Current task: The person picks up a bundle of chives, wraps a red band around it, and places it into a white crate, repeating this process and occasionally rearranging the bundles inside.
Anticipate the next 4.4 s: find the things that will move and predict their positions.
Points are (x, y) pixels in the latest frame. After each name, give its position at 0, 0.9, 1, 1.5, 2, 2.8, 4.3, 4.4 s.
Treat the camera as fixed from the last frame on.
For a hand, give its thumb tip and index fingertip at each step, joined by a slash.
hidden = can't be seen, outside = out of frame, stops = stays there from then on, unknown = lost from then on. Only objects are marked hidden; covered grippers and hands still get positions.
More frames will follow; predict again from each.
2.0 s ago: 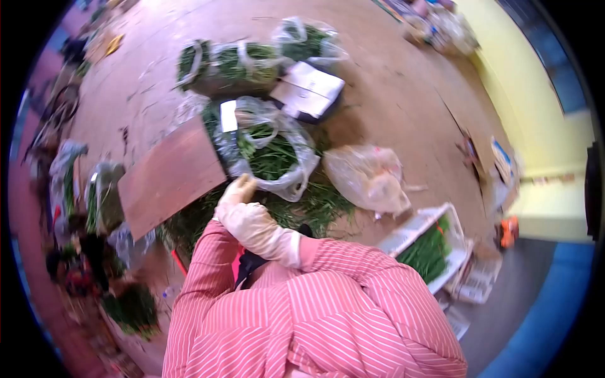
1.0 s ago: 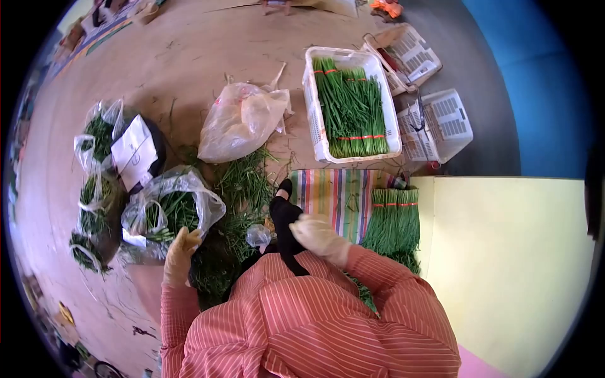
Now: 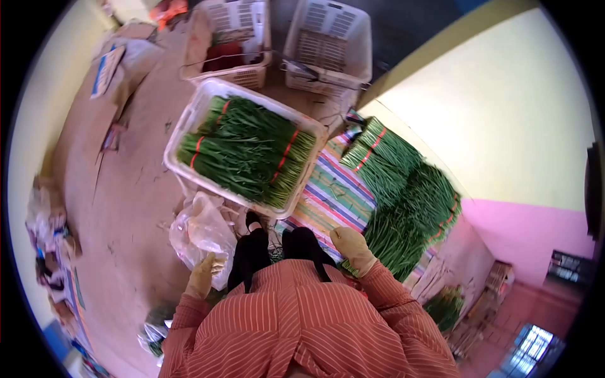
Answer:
chive bundle with red band: (373, 170) (373, 170) (371, 170) (372, 156) (297, 91) (172, 115) (127, 219) (128, 220)
left hand: (211, 253)/(223, 258) (293, 200)/(295, 210) (287, 199)/(292, 208) (283, 197)/(290, 205) (265, 67)/(318, 57) (182, 133)/(187, 112) (139, 241)/(135, 229) (140, 244)/(136, 234)
right hand: (332, 232)/(337, 236) (357, 160)/(366, 143) (354, 162)/(361, 144) (365, 149)/(372, 136) (346, 133)/(360, 103) (160, 80)/(160, 74) (47, 221)/(47, 221) (37, 226)/(39, 227)

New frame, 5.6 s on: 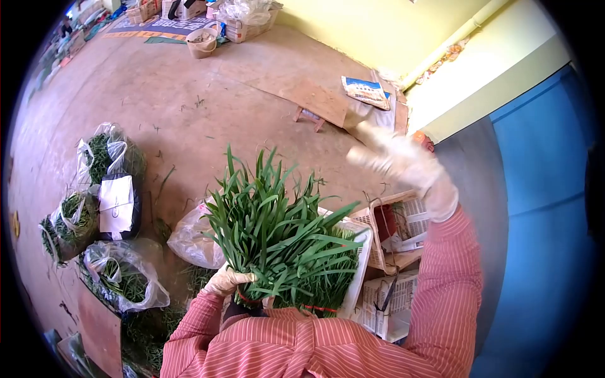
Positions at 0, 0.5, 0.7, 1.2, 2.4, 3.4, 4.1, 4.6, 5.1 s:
chive bundle with red band: (265, 241) (260, 242) (266, 243) (276, 245) (279, 247) (270, 244) (251, 235) (244, 236) (224, 233)
left hand: (257, 279)/(258, 258) (253, 282)/(253, 258) (256, 283)/(257, 257) (260, 284)/(262, 260) (265, 281)/(266, 259) (256, 279)/(260, 258) (244, 273)/(252, 260) (238, 272)/(246, 260) (221, 248)/(233, 239)
right hand: (357, 163)/(364, 110) (331, 160)/(325, 172) (326, 119)/(330, 116) (339, 103)/(346, 105) (309, 129)/(310, 121) (344, 97)/(340, 84) (327, 189)/(310, 180) (317, 185)/(290, 158) (351, 141)/(359, 117)

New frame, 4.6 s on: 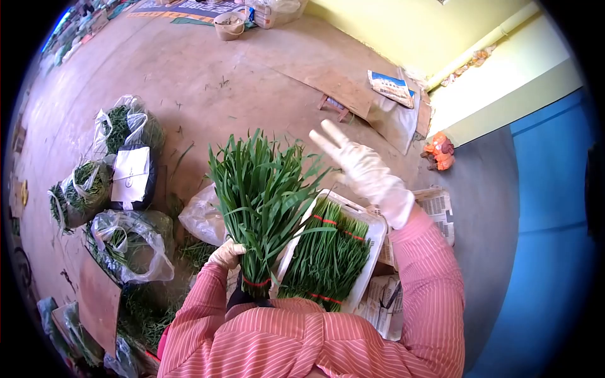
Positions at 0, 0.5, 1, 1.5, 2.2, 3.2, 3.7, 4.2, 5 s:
chive bundle with red band: (259, 213) (239, 208) (257, 199) (265, 213) (302, 245) (316, 251) (322, 281) (359, 302) (337, 240)
left hand: (248, 248)/(257, 238) (234, 223)/(247, 215) (260, 213)/(262, 204) (261, 216)/(270, 210) (285, 220)/(312, 225) (300, 231)/(321, 224) (330, 272)/(328, 248) (368, 303)/(365, 293) (315, 260)/(323, 253)
right hand: (340, 167)/(316, 135) (376, 128)/(386, 105) (291, 190)/(302, 165) (293, 158)/(284, 147) (300, 266)/(306, 219) (307, 290)/(339, 236) (335, 325)/(340, 317) (349, 311)/(377, 293) (334, 240)/(353, 234)

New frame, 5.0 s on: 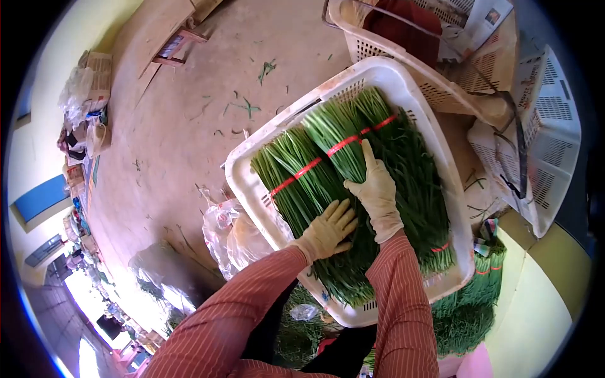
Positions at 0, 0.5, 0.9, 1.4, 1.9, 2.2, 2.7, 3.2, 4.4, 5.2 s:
left hand: (350, 245)/(355, 218) (349, 242)/(351, 221) (321, 190)/(317, 188) (291, 127)/(295, 130) (295, 139)/(297, 117) (306, 136)/(298, 118) (312, 133)/(302, 113) (312, 135)/(304, 116) (296, 146)/(293, 137) (164, 137)/(159, 130)

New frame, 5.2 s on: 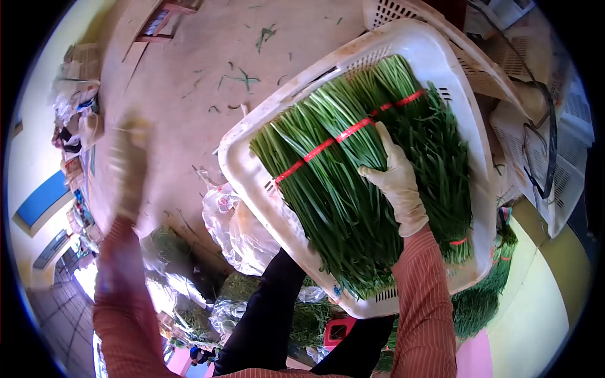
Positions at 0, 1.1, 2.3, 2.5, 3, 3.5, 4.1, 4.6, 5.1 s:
chive bundle with red band: (369, 161) (339, 148) hidden hidden hidden (337, 135) (337, 135) (337, 135) hidden
chive bundle with red band: hidden hidden (469, 276) (462, 272) (477, 302) (530, 336) hidden hidden hidden
left hand: (143, 128)/(139, 120) (412, 204)/(414, 169) (499, 256)/(496, 246) (502, 258)/(497, 247) (496, 255)/(488, 247) (537, 322)/(536, 307) unknown
right hand: (360, 172)/(380, 124) (380, 204)/(408, 181) (476, 253)/(470, 250) (467, 252)/(463, 245) (471, 314)/(469, 303) outside/(487, 354) unknown

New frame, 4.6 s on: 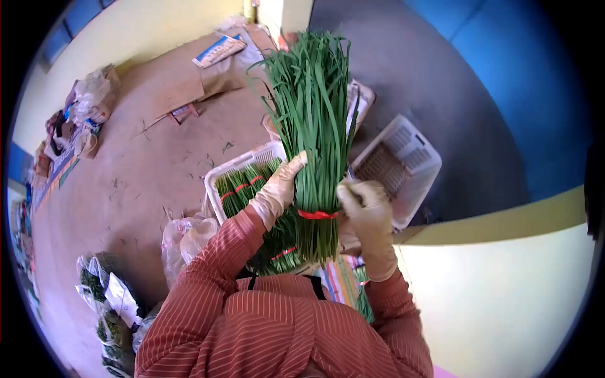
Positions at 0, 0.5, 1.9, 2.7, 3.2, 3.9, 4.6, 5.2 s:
chive bundle with red band: (317, 151) (275, 145) (210, 199) (194, 186) (144, 197) (154, 168) (91, 145) (108, 152)
left hand: (304, 153)/(317, 150) (273, 157)/(279, 136) (253, 227)/(248, 199) (217, 214)/(210, 199) (164, 195)/(168, 188) (151, 181)/(172, 163) (188, 153)/(190, 119) (122, 149)/(138, 128)
right hand: (330, 196)/(336, 177) (278, 180)/(282, 161) (244, 220)/(235, 196) (220, 148)/(224, 113) (200, 60)/(204, 25) (194, 170)/(203, 139) (138, 181)/(107, 91) (205, 137)/(201, 106)

